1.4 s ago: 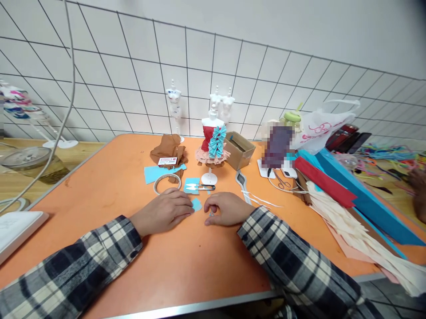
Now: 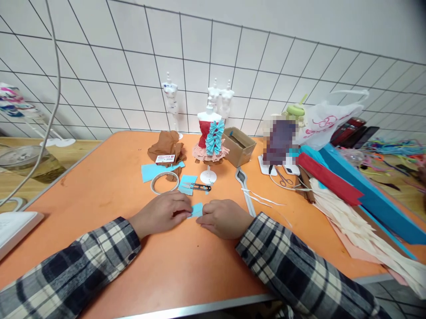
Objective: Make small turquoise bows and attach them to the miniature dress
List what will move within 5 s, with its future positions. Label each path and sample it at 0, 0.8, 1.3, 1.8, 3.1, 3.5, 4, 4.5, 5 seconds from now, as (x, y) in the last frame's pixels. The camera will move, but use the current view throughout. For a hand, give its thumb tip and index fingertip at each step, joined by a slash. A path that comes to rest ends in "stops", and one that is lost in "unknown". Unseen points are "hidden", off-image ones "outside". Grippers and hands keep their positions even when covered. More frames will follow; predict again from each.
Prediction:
left hand: (188, 212)/(192, 214) (186, 199)/(197, 192) (251, 208)/(259, 195) (260, 211)/(265, 214) (260, 217)/(264, 218) (259, 215)/(262, 217) (256, 220)/(272, 210) (259, 213)/(262, 217) (264, 229)/(291, 234)
right hand: (203, 225)/(204, 225) (260, 211)/(262, 206) (279, 209)/(276, 207) (275, 222)/(273, 211) (269, 217)/(264, 224) (274, 214)/(264, 225) (260, 226)/(263, 232) (267, 222)/(265, 226) (293, 212)/(314, 191)

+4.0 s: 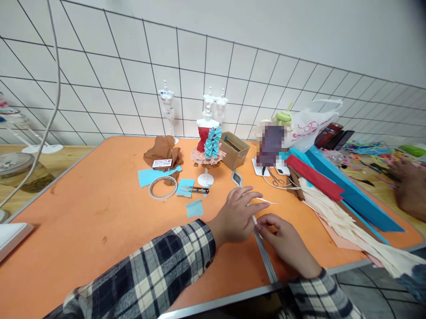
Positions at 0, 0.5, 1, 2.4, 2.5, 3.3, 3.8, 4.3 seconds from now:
short white tape strip: (255, 221) (260, 216) hidden (256, 211) (257, 213) (247, 195) (246, 197) hidden
left hand: (252, 218)/(267, 208) (255, 212)/(257, 215) (260, 226)/(285, 227) (257, 206)/(253, 213) (257, 209)/(253, 214) (245, 193)/(245, 195) (246, 203)/(244, 203) (249, 216)/(245, 214)
right hand: (256, 223)/(259, 229) (263, 219)/(261, 223) (285, 207)/(302, 188) (265, 213)/(264, 188) (265, 213)/(263, 189) (252, 195)/(256, 177) (248, 197)/(247, 179) (253, 183)/(260, 164)

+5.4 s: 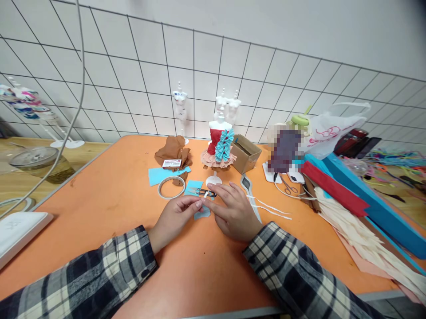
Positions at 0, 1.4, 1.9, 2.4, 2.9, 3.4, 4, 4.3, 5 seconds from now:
short white tape strip: (205, 195) (204, 195) (204, 195) (202, 196) (203, 196) (201, 196) (201, 196) (200, 196) (209, 209)
left hand: (205, 203)/(207, 205) (203, 204)/(206, 205) (202, 204)/(205, 205) (201, 202)/(204, 204) (201, 202)/(203, 205) (200, 201)/(203, 204) (201, 201)/(202, 203) (200, 199)/(201, 203) (206, 213)/(203, 219)
right hand: (217, 211)/(201, 201) (217, 212)/(201, 200) (216, 211)/(201, 201) (216, 213)/(200, 199) (218, 212)/(200, 200) (216, 213)/(200, 199) (217, 213)/(200, 199) (212, 217)/(199, 197) (215, 203)/(214, 201)

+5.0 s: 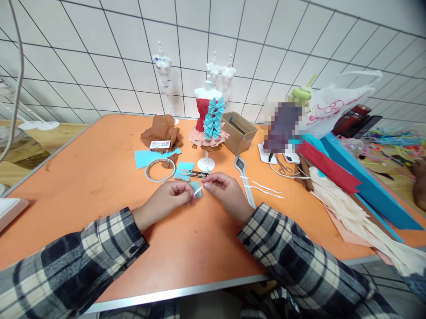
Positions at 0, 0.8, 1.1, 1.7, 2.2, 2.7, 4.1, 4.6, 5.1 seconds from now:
left hand: (195, 195)/(193, 201) (199, 201)/(193, 206) (198, 199)/(193, 206) (196, 195)/(197, 201) (202, 205)/(209, 202) (203, 204)/(211, 202) (193, 182)/(194, 178) (189, 179)/(193, 177) (192, 182)/(193, 178)
right hand: (204, 184)/(203, 182) (211, 179)/(210, 175) (210, 180)/(209, 164) (202, 192)/(230, 151) (249, 124)/(272, 89) (246, 129)/(259, 96) (191, 215)/(190, 177) stops

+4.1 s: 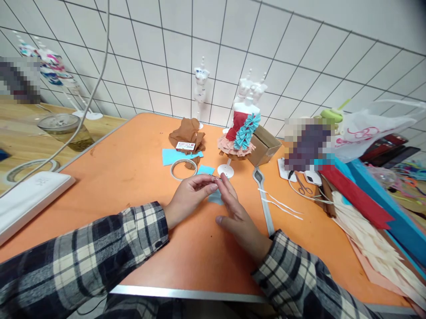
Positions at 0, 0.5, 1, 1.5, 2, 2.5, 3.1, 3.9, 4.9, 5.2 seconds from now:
left hand: (219, 186)/(218, 182) (215, 183)/(217, 181) (217, 186)/(216, 182) (217, 186)/(216, 186) (223, 197)/(221, 198) (222, 202)/(223, 203) (223, 200)/(221, 203) (220, 202)/(219, 205) (220, 197)/(225, 194) (218, 194)/(224, 191)
right hand: (214, 218)/(216, 181) (213, 218)/(216, 181) (214, 217)/(217, 180) (214, 217)/(216, 180) (229, 196)/(231, 170) (222, 202)/(218, 202) (226, 200)/(222, 186) (234, 197)/(227, 191) (236, 185)/(234, 185) (230, 179)/(228, 180)

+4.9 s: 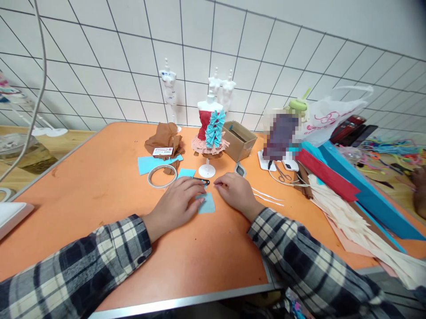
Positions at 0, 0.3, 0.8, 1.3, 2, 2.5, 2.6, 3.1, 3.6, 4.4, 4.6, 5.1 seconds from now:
left hand: (201, 199)/(207, 196) (200, 196)/(206, 192) (202, 197)/(206, 194) (201, 195)/(205, 191) (204, 200)/(210, 190) (202, 197)/(205, 189) (200, 192)/(203, 186) (206, 215)/(206, 218) (204, 212)/(206, 216) (203, 210)/(207, 212) stops
right hand: (218, 184)/(216, 185) (212, 180)/(211, 181) (213, 183)/(211, 183) (215, 183)/(210, 183) (217, 184)/(213, 183) (210, 216)/(209, 214) (210, 215)/(209, 214) (210, 214)/(210, 215) (213, 210)/(212, 212) stops

